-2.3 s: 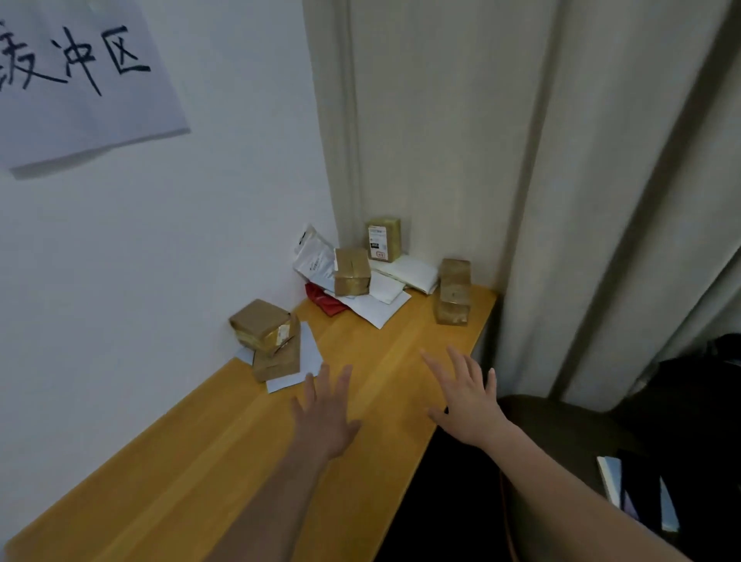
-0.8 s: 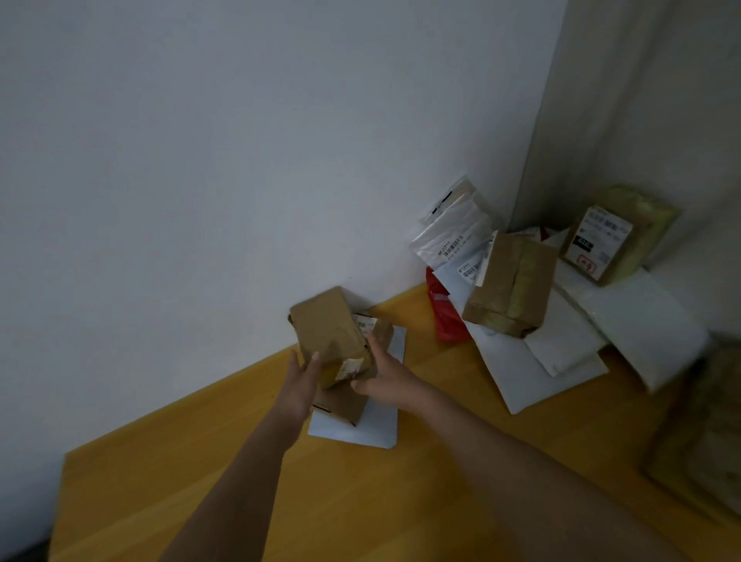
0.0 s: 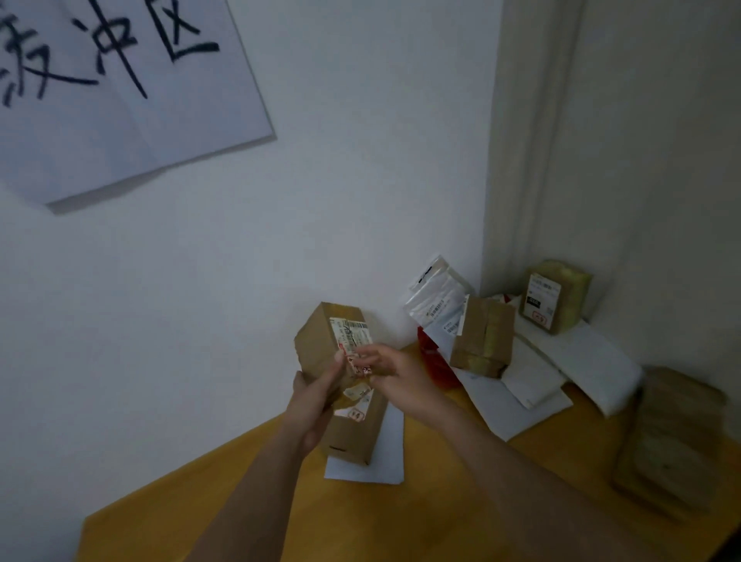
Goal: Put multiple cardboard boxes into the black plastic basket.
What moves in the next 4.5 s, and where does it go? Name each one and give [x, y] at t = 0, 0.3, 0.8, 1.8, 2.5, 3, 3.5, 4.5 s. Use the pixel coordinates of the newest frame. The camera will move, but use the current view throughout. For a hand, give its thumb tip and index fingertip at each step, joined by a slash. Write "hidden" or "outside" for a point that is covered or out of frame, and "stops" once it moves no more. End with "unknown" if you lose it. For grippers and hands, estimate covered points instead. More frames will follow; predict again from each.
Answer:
small taped cardboard box with red stickers: [333, 344] [307, 331] [291, 272] [307, 252] [291, 325] [240, 460] outside hidden
left hand: [345, 358]/[328, 363] [337, 355]/[311, 340] [270, 302]/[290, 300] [207, 213]/[228, 212] [231, 288]/[248, 294] [158, 455]/[161, 462] outside unknown
right hand: [375, 381]/[354, 352] [356, 369]/[330, 338] [369, 289]/[386, 256] [363, 270]/[364, 227] [343, 320]/[344, 276] [275, 431]/[279, 413] outside unknown

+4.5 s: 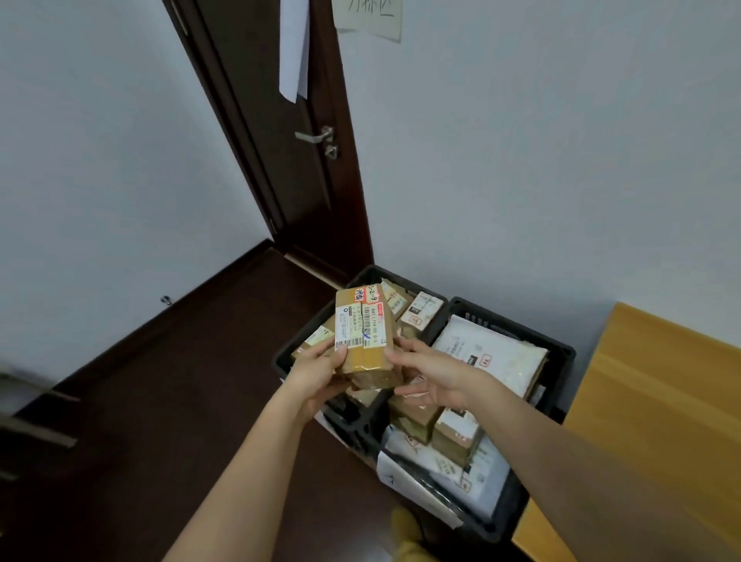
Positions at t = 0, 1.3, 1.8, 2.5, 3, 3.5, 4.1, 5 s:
small taped cardboard box with red stickers: [366, 335] [345, 297] [348, 310] [342, 331] [362, 359] [352, 379] [351, 378] [358, 282]
left hand: [346, 349]/[350, 337] [320, 297]/[330, 298] [334, 308]/[338, 306] [330, 333]/[338, 330] [343, 334]/[349, 335] [336, 345]/[341, 346] [331, 345]/[337, 349] [344, 287]/[349, 286]
right hand: [381, 351]/[394, 339] [324, 308]/[368, 305] [344, 324]/[368, 315] [331, 329]/[370, 326] [344, 356]/[395, 362] [339, 383]/[383, 375] [339, 376]/[383, 367] [353, 284]/[383, 279]

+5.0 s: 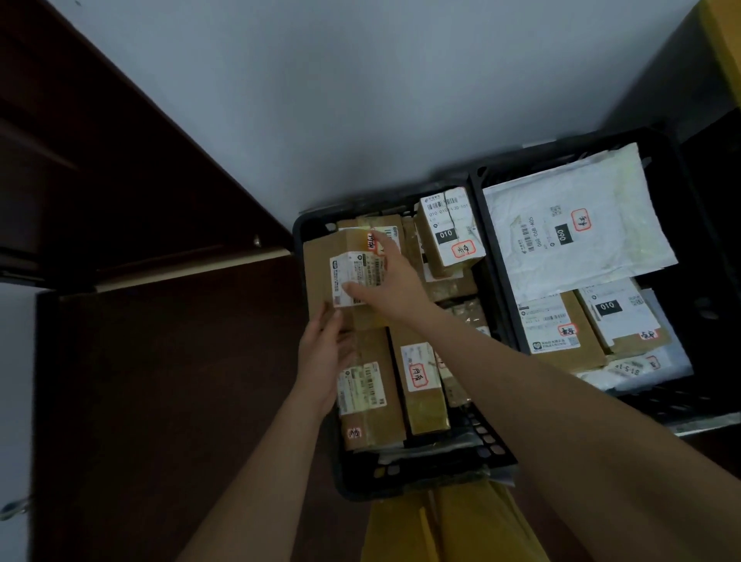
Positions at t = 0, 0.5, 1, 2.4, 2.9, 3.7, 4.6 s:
small taped cardboard box with red stickers: [347, 276] [339, 275] [339, 262] [362, 269] [475, 314] [494, 407] [470, 421]
left hand: [341, 310]/[339, 295] [348, 304]/[325, 292] [334, 288]/[343, 293] [370, 294]/[354, 294] [458, 362]/[463, 342] [437, 361]/[453, 367] [437, 368]/[450, 391]
right hand: [345, 288]/[373, 233] [335, 275]/[356, 231] [343, 254]/[352, 215] [372, 296]/[396, 241] [457, 343]/[501, 283] [482, 424]/[506, 356] [508, 445]/[447, 371]

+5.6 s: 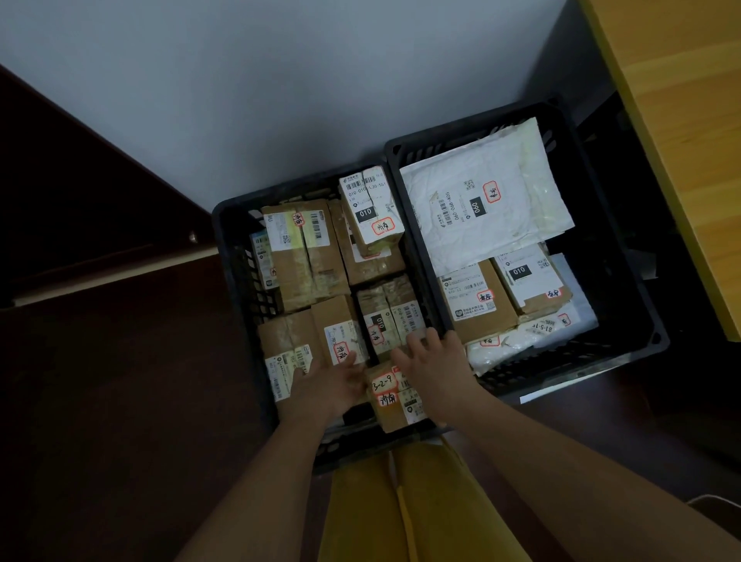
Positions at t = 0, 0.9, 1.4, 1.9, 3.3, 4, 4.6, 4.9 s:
small taped cardboard box with red stickers: [399, 395] [408, 379] [396, 389] [408, 388] [406, 340] [402, 388] [417, 410] [417, 410]
left hand: [368, 380]/[368, 359] [362, 365]/[350, 352] [363, 366]/[352, 352] [363, 367]/[352, 352] [354, 380]/[363, 360] [352, 385]/[364, 362] [338, 372]/[326, 315] [414, 348]/[406, 273]
right hand: [432, 394]/[400, 343] [393, 405]/[430, 323] [406, 389]/[399, 336] [424, 375]/[402, 335] [391, 366]/[411, 301] [385, 412]/[402, 341] [412, 371]/[450, 300] [488, 358]/[554, 279]

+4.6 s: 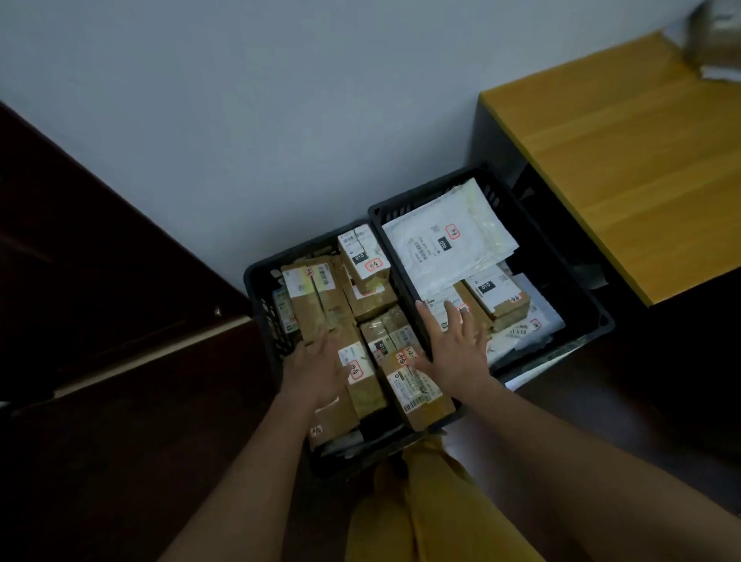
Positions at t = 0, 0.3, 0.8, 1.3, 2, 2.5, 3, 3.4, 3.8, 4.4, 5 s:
flat brown cardboard box with white 010 label: [718, 37] [718, 37] [718, 37] [718, 37] [718, 37] [718, 37] [718, 37] [718, 37] [722, 54] [722, 53] outside
left hand: [351, 364]/[338, 324] [400, 323]/[388, 274] [641, 253]/[640, 197] outside outside outside outside outside outside outside/[731, 67] outside
right hand: [406, 353]/[424, 295] [450, 321]/[477, 258] [695, 261]/outside outside outside outside outside outside outside outside outside

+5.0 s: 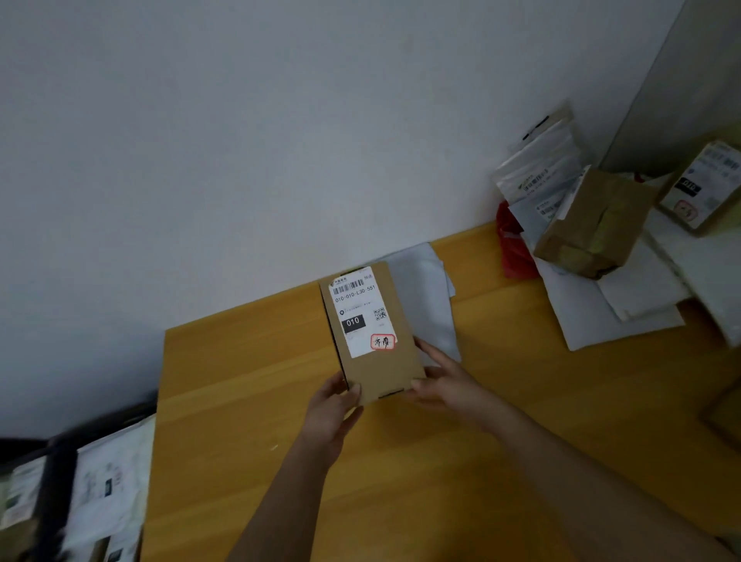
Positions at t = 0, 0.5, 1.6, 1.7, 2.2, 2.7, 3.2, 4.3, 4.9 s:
flat brown cardboard box with white 010 label: [372, 330] [351, 338] outside outside outside outside outside outside outside
left hand: [359, 389]/[355, 373] [325, 432]/[321, 392] outside outside outside outside outside outside outside
right hand: [414, 389]/[411, 341] [391, 424]/[397, 361] outside outside outside outside outside outside outside

